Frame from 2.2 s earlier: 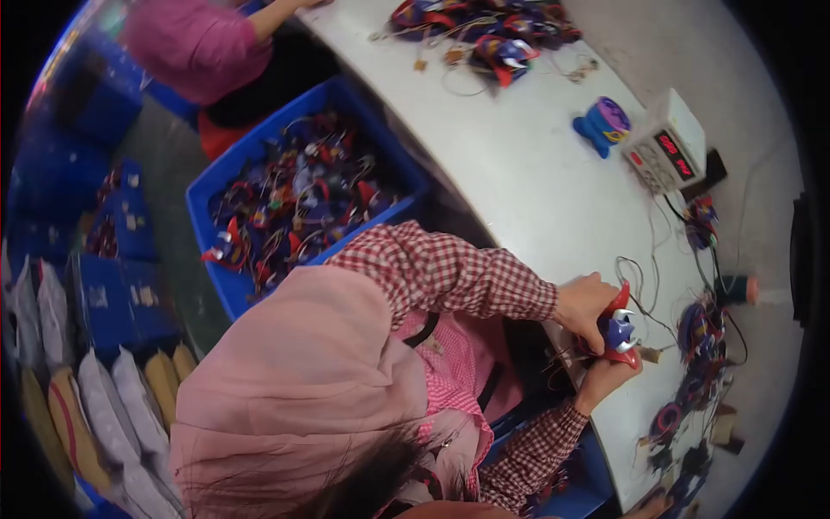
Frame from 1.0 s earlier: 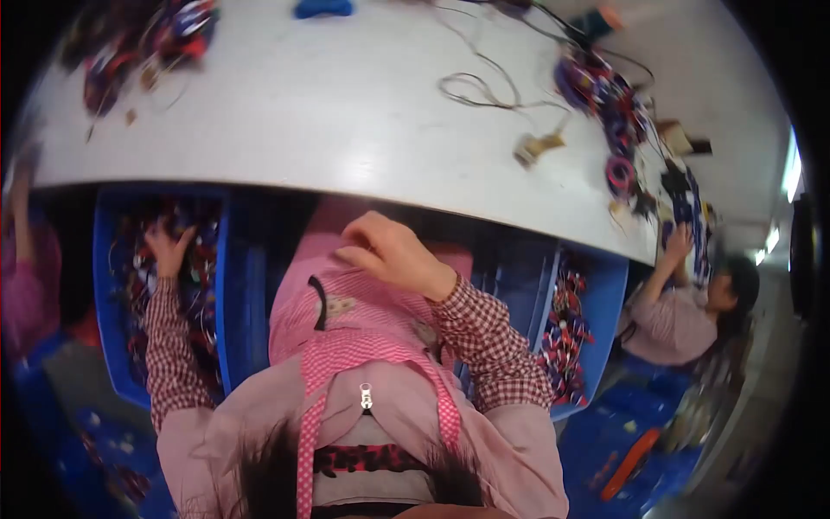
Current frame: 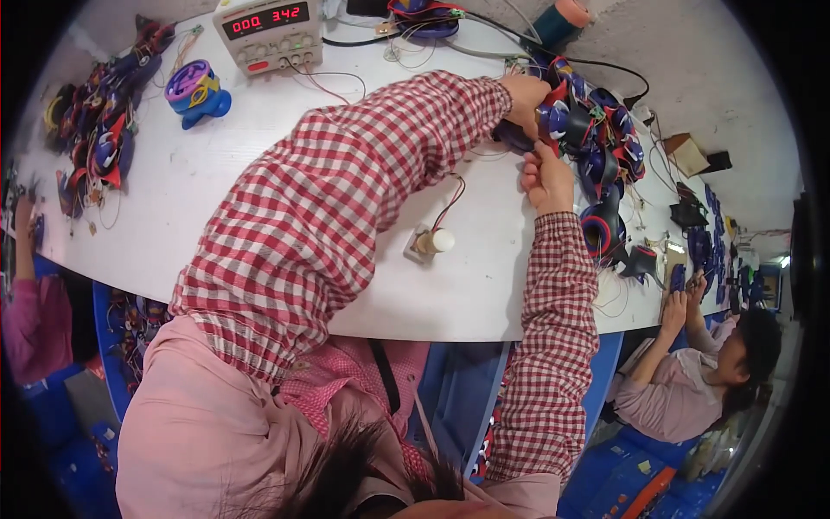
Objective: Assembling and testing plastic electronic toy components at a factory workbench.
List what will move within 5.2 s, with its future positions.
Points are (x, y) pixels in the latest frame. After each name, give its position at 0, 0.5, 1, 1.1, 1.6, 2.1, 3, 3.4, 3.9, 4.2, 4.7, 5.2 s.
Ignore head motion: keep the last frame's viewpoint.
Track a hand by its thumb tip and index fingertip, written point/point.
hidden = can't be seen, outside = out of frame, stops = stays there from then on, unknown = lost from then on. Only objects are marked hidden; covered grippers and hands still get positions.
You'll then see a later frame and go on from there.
purple horned toy head with red collar: (516, 127) outside (174, 142) (114, 231) (219, 154) (182, 193) stops
round purple toy base: (560, 125) (601, 147) (415, 239) (362, 267) (356, 256) (356, 256) (342, 289) (311, 305) stops
wired battery test plug: (428, 243) (428, 243) (428, 243) (428, 243) (428, 243) (383, 237) (361, 279) (320, 297) stops
wire harness with small circuit boards: hidden hidden hidden (153, 341) (177, 274) (177, 274) (177, 274) (217, 256) (220, 254) (217, 260) (207, 261) (203, 258)
left hand: (535, 137)/(546, 88) outside unknown
right hand: (537, 141)/(532, 149) (623, 172)/(618, 188) (484, 303)/(462, 302) (416, 302)/(400, 311) (434, 278)/(456, 273) (399, 232)/(406, 218) (358, 268)/(366, 263) (300, 320)/(292, 290) (288, 266)/(285, 246) (278, 276)/(285, 266) (278, 267)/(287, 257) (280, 259)/(288, 251)

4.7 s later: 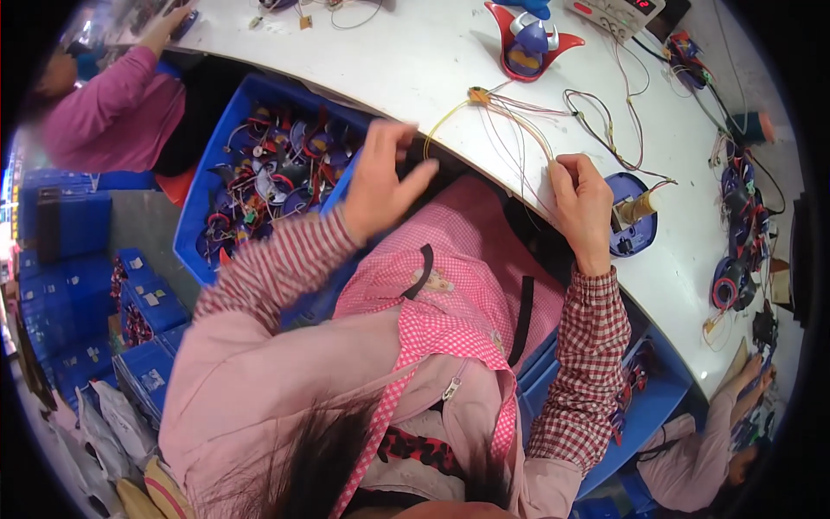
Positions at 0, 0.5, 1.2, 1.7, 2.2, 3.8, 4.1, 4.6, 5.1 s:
wire harness with small circuit boards: (506, 114) (498, 108) (485, 109) (488, 109) (487, 108) (486, 110) (487, 107) (504, 108) (504, 108)
left hand: (430, 167)/(415, 120) (430, 174)/(435, 175) (509, 165)/(508, 182) (510, 173)/(503, 185) (507, 170)/(504, 183) (504, 172)/(503, 183) (506, 169)/(505, 180) (540, 140)/(542, 152) (601, 238)/(629, 160)
right hand: (560, 165)/(561, 162) (565, 160)/(564, 158) (530, 171)/(526, 168) (522, 187)/(528, 182) (519, 189)/(526, 184) (517, 188)/(524, 185) (520, 184)/(526, 183) (593, 218)/(620, 198) (629, 194)/(639, 191)

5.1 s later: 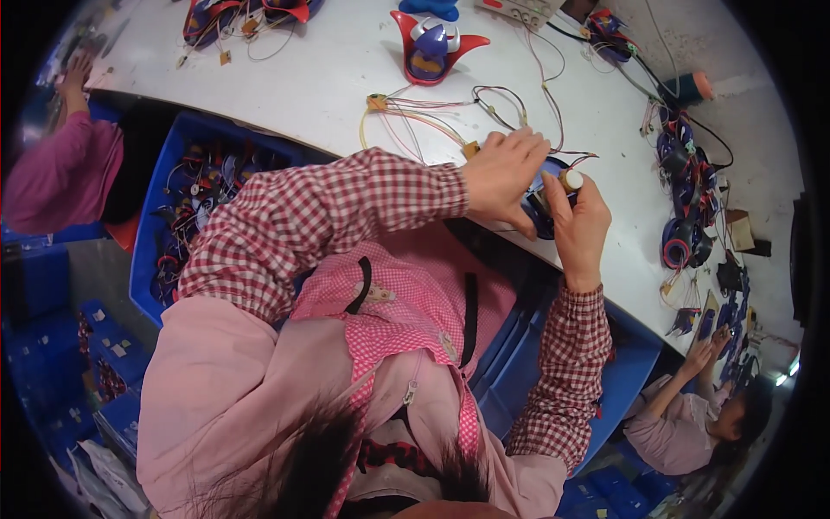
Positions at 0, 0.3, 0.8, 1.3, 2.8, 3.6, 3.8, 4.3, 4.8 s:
purple horned toy head with red collar: (431, 51) (431, 51) (431, 51) (465, 53) (304, 96) (194, 28) (202, 14) hidden hidden
round purple toy base: (547, 199) (559, 185) (551, 190) (551, 190) (332, 139) (208, 44) (207, 26) hidden hidden
wired battery test plug: (568, 183) (565, 193) (617, 202) stops
wire harness with small circuit boards: (415, 117) (415, 117) (415, 117) (395, 117) (299, 184) (208, 73) hidden hidden hidden
left hand: (534, 226)/(552, 145) (542, 232)/(559, 151) (474, 117)/(451, 69) (470, 78)/(440, 48) (307, 119)/(321, 76) (199, 25)/(194, 31) (207, 8)/(206, 12) outside (701, 244)/(687, 197)
right hand: (555, 178)/(566, 174) (550, 183)/(561, 183) (626, 186)/(627, 188) (418, 124)/(399, 99) (437, 118)/(451, 102) (423, 149)/(426, 140) (416, 159)/(418, 151) (398, 159)/(413, 138) (714, 269)/(711, 265)

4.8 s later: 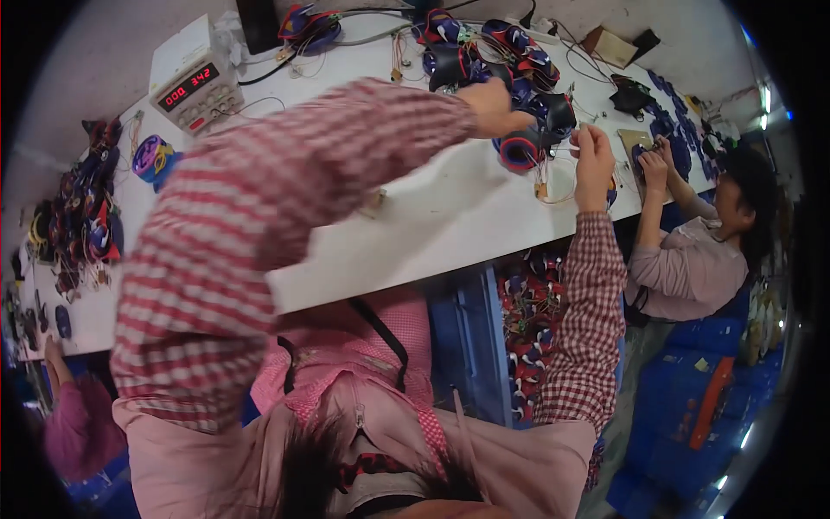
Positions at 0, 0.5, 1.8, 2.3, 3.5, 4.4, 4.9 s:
wired battery test plug: (373, 204) (373, 204) (373, 204) (373, 204) (284, 218) (278, 227) (243, 252)
purple horned toy head with red collar: (521, 147) (519, 135) (203, 324) (183, 215) (171, 232) stops
round purple toy base: hidden (542, 126) (391, 252) (304, 217) (285, 227) (277, 238) (230, 264)
wire harness with small circuit boards: hidden hidden (287, 338) (237, 282) hidden hidden (203, 274)
left hand: (534, 127)/(490, 94) (536, 161)/(488, 136) (219, 340)/(226, 304) (189, 228)/(195, 215) (280, 197)/(276, 192) (270, 200)/(270, 190) (195, 338)/(189, 332)
right hand: (584, 128)/(580, 126) (530, 124)/(526, 115) (443, 242)/(437, 217) (336, 199)/(338, 183) (294, 221)/(294, 203) (288, 219)/(291, 208) (259, 304)/(249, 284)

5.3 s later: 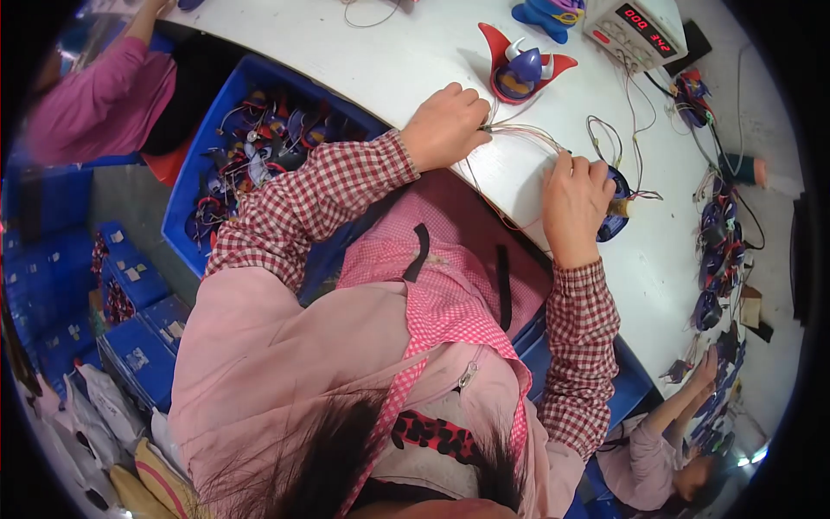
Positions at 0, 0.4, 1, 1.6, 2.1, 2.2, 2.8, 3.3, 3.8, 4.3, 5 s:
wire harness with small circuit boards: (516, 132) (518, 125) (499, 129) (493, 130) (494, 132) (499, 133) (506, 133) (506, 130) (510, 130) (512, 131) (527, 147)
left hand: (486, 135)/(481, 119) (487, 132)/(483, 119) (447, 181)/(444, 151) (435, 210)/(439, 197) (499, 190)/(508, 186) (510, 183)/(517, 186) (504, 176)/(498, 187) (508, 183)/(501, 193) (512, 183)/(506, 194) (513, 182)/(507, 193) (576, 238)/(603, 165)
right hand: (557, 176)/(566, 162) (568, 163)/(570, 157) (558, 169)/(537, 161) (561, 171)/(547, 158) (534, 170)/(535, 163) (533, 176)/(537, 168) (518, 195)/(523, 185) (519, 199)/(526, 190) (523, 200)/(529, 192) (523, 201)/(530, 190) (609, 208)/(629, 198)

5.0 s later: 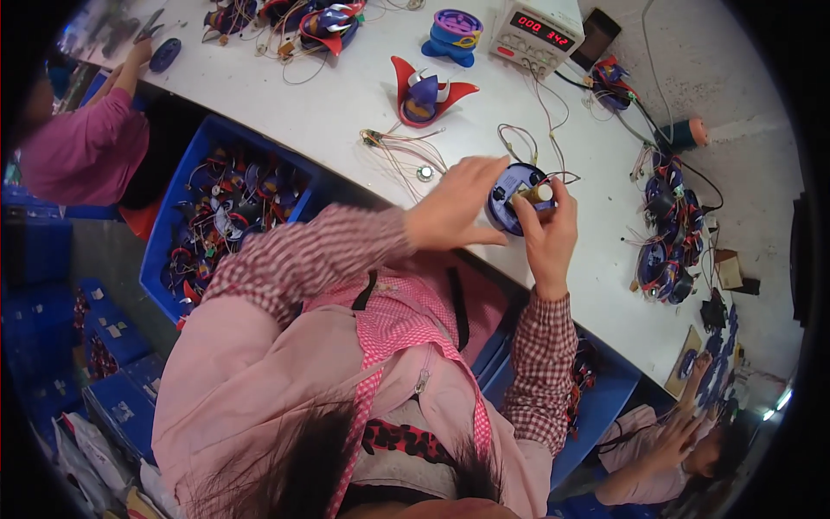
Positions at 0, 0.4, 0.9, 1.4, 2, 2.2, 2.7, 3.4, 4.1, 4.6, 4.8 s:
wired battery test plug: (534, 195) (527, 198) (578, 219) (578, 223) (578, 223) (578, 223) (578, 223) (578, 223) (578, 223) (578, 223) hidden
purple horned toy head with red collar: (424, 96) (424, 96) (429, 93) (441, 101) (513, 132) (538, 188) (492, 136) (210, 50) hidden hidden hidden
round purple toy base: (520, 199) (523, 188) (527, 199) (527, 199) (519, 201) (524, 213) (488, 153) (204, 66) hidden hidden hidden
wire harness with small circuit boards: (399, 152) (399, 152) (399, 152) (364, 128) (473, 206) (481, 227) (450, 201) (215, 92) hidden hidden hidden
purple and red horned toy assembly: hidden hidden hidden hidden hidden hidden (657, 266) (657, 266) (657, 266) (651, 274) (637, 288)
left hand: (499, 233)/(506, 159) (513, 226)/(515, 156) (430, 132)/(413, 95) (427, 115)/(426, 73) (513, 160)/(524, 152) (521, 214)/(530, 177) (477, 167)/(494, 139) (199, 69)/(210, 52) (295, 21)/(284, 11) (652, 271)/(688, 271) (627, 293)/(655, 281)
right hand: (526, 199)/(546, 185) (515, 188)/(523, 187) (589, 211)/(594, 210) (388, 143)/(382, 130) (553, 191)/(556, 191) (553, 207)/(560, 200) (519, 146)/(533, 134) (398, 198)/(407, 179) (636, 273)/(629, 268) (638, 278)/(631, 279) (628, 301)/(622, 302)

